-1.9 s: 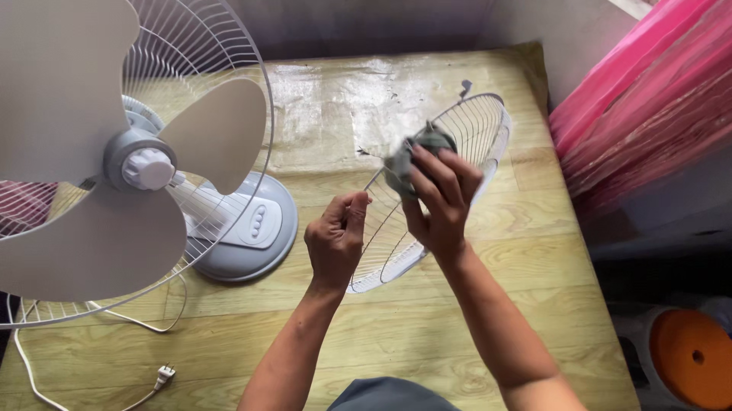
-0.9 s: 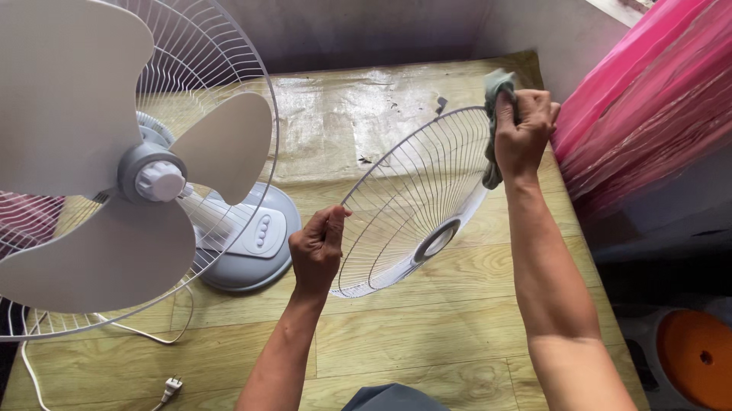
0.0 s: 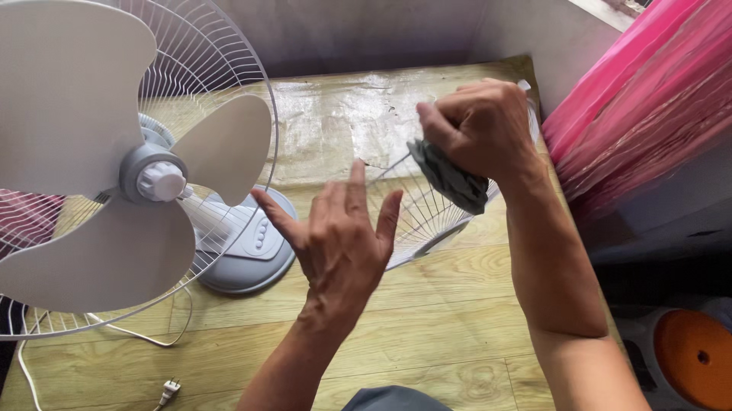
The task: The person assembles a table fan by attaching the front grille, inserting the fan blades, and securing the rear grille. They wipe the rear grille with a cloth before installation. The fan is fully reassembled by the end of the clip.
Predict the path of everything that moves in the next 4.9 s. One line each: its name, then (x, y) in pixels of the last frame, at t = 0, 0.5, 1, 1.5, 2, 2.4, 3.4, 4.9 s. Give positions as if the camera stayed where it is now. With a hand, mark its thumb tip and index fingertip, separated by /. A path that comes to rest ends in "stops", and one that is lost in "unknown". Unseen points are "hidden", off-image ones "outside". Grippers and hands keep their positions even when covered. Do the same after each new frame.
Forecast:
round white wire fan grille: (440, 196) (408, 207) (415, 193) (405, 198) (397, 197) (379, 180) (380, 189) (390, 189)
grey-green cloth: (448, 177) (424, 151) (433, 140) (453, 109) (455, 115) (421, 196) (418, 192) (389, 219)
left hand: (404, 192)/(365, 155) (364, 194)/(371, 217) (359, 205)/(362, 227) (339, 208)/(346, 230) (327, 203)/(333, 228) (311, 180)/(329, 187) (356, 219)/(365, 196) (372, 224)/(392, 216)
right hand: (420, 101)/(436, 134) (471, 97)/(453, 113) (445, 129)/(447, 134) (455, 105)/(460, 107) (467, 137)/(459, 120) (422, 180)/(421, 170) (421, 180)/(414, 176) (399, 250)/(396, 219)

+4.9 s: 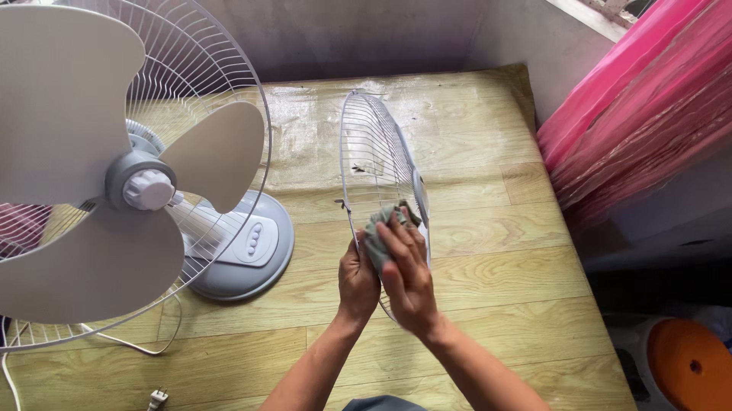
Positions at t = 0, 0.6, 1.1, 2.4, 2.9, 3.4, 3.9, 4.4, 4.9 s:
round white wire fan grille: (385, 200) (372, 194) (377, 221) (466, 239) (404, 225) (411, 242) (413, 219) (424, 225) (450, 209)
grey-green cloth: (384, 231) (378, 276) (392, 262) (518, 233) (527, 233) (403, 183) (364, 228) (393, 191) (477, 157)
left hand: (367, 235)/(388, 226) (352, 217)/(365, 203) (356, 233)/(361, 195) (347, 233)/(321, 219) (322, 234)/(311, 200) (342, 223)/(337, 203) (348, 211)/(345, 191) (362, 235)/(353, 208) (379, 265)/(389, 237)
right hand: (393, 263)/(391, 231) (379, 280)/(387, 261) (397, 280)/(396, 267) (579, 222)/(533, 212) (525, 220)/(540, 210) (410, 197)/(404, 184) (362, 249)/(360, 224) (397, 197)/(401, 177) (482, 151)/(482, 137)

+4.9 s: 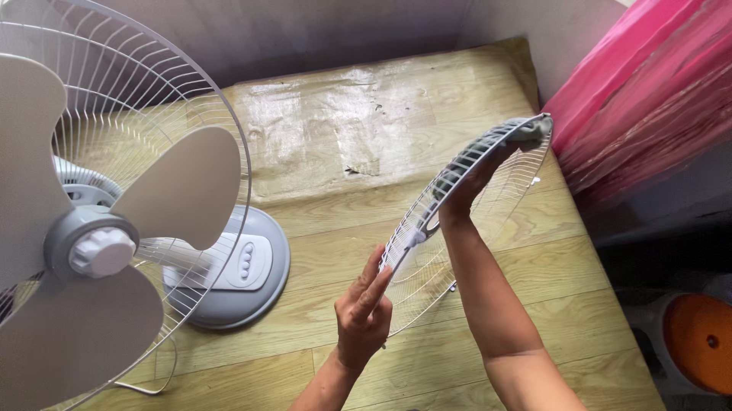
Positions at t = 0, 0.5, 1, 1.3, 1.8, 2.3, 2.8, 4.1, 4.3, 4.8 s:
round white wire fan grille: (455, 223) (457, 236) (404, 235) (425, 246) (426, 244) (418, 247) (398, 245) (400, 246) (401, 244) (400, 240)
grey-green cloth: (480, 158) (462, 178) (391, 259) (387, 210) (407, 191) (405, 173) (379, 152) (378, 242) (355, 263) (375, 225)
left hand: (381, 294)/(389, 268) (392, 332)/(380, 255) (350, 235)/(331, 207) (382, 277)/(358, 229) (390, 293)/(359, 242) (379, 295)/(350, 244) (352, 297)/(324, 247) (323, 272)/(315, 262) (317, 267)/(312, 254) (317, 270)/(311, 255)
right hand: (486, 151)/(485, 134) (447, 203)/(465, 139) (410, 256)/(398, 220) (388, 204)/(380, 192) (393, 194)/(401, 172) (394, 184)/(416, 150) (384, 148)/(392, 113) (366, 249)/(364, 253) (349, 288)/(340, 269) (374, 237)/(379, 222)

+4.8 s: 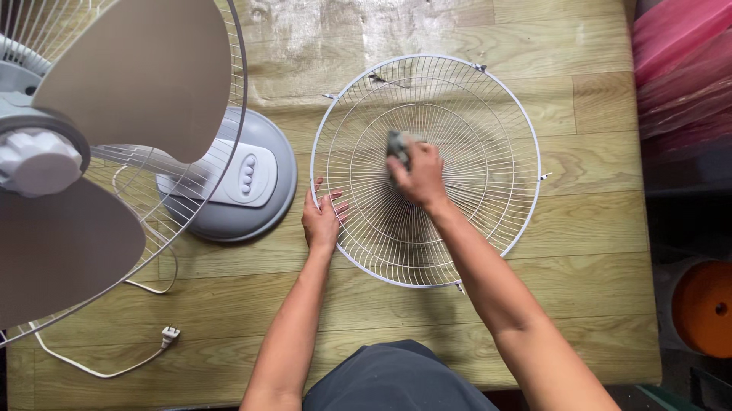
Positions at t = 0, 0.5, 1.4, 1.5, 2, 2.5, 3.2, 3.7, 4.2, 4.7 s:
round white wire fan grille: (424, 172) (425, 171) (426, 163) (426, 163) (426, 163) (426, 163) (419, 197) (484, 221) (444, 210) (398, 174)
grey-green cloth: (398, 152) (406, 240) (440, 228) (455, 217) (443, 214) (438, 161) (457, 227) (569, 181) (506, 134) (484, 181)
left hand: (326, 196)/(321, 178) (325, 195)/(319, 178) (419, 238)/(421, 195) (420, 237)/(421, 195) (421, 238)/(421, 196) (419, 236)/(420, 195) (429, 307)/(456, 280) (488, 221)/(515, 194) (391, 214)/(406, 165) (318, 196)/(308, 131)
right hand: (395, 165)/(403, 148) (422, 241)/(406, 235) (455, 215)/(447, 212) (465, 203)/(455, 197) (449, 213)/(439, 203) (440, 174)/(436, 167) (452, 211)/(452, 202) (567, 217)/(567, 182) (438, 205)/(434, 177) (502, 145)/(516, 120)

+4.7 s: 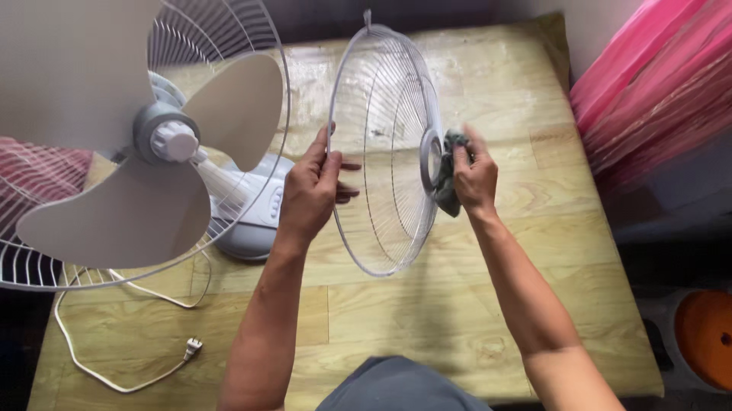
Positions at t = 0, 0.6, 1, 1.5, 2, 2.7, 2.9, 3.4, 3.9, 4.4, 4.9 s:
round white wire fan grille: (387, 152) (395, 163) (375, 194) (378, 204) (361, 199) (359, 192) (358, 193) (375, 195) (407, 212) (409, 218) (406, 206)
grey-green cloth: (451, 171) (407, 91) (333, 225) (393, 132) (394, 125) (422, 118) (423, 154) (476, 140) (446, 165) (407, 196) (409, 184)
left hand: (338, 153)/(332, 120) (352, 178)/(351, 151) (357, 99)/(336, 90) (377, 107)/(371, 112) (347, 103)/(338, 113) (337, 99)/(330, 109) (337, 97)/(329, 108) (316, 128)/(320, 136) (309, 199)/(320, 204) (322, 206)/(326, 216) (347, 202)/(318, 211)
right hand: (457, 144)/(464, 128) (413, 46)/(411, 45) (343, 228)/(334, 215) (398, 136)/(400, 108) (411, 123)/(408, 102) (416, 128)/(423, 106) (413, 164)/(418, 141) (478, 127)/(470, 138) (447, 164)/(442, 160) (404, 219)/(402, 206) (391, 202)/(392, 180)

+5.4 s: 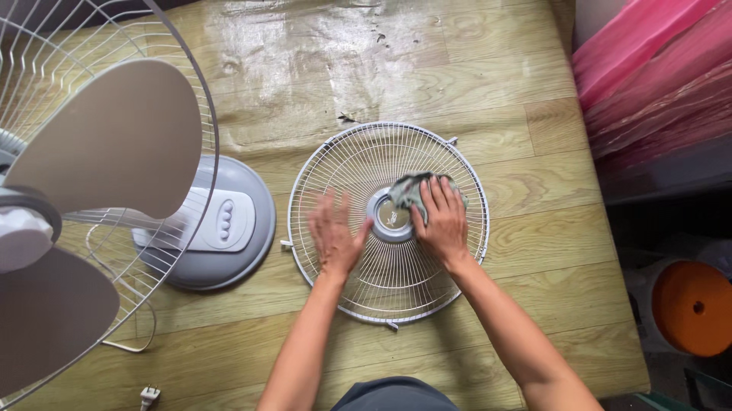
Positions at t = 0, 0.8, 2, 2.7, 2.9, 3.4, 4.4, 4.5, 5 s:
grey-green cloth: (414, 192) (402, 172) (439, 226) (431, 142) (360, 148) (456, 145) (377, 246) (393, 247) (366, 187)
left hand: (365, 219)/(341, 193) (383, 230)/(351, 191) (380, 228)/(348, 190) (386, 226)/(354, 187) (386, 226)/(353, 187) (386, 227)/(356, 188) (365, 293)/(333, 220) (366, 294)/(334, 220) (365, 298)/(325, 222)
right hand: (414, 208)/(426, 185) (393, 192)/(395, 173) (438, 242)/(451, 213) (388, 117)/(393, 113) (312, 147)/(308, 122) (456, 148)/(448, 132) (381, 266)/(370, 240) (401, 267)/(394, 234) (352, 195)/(362, 162)

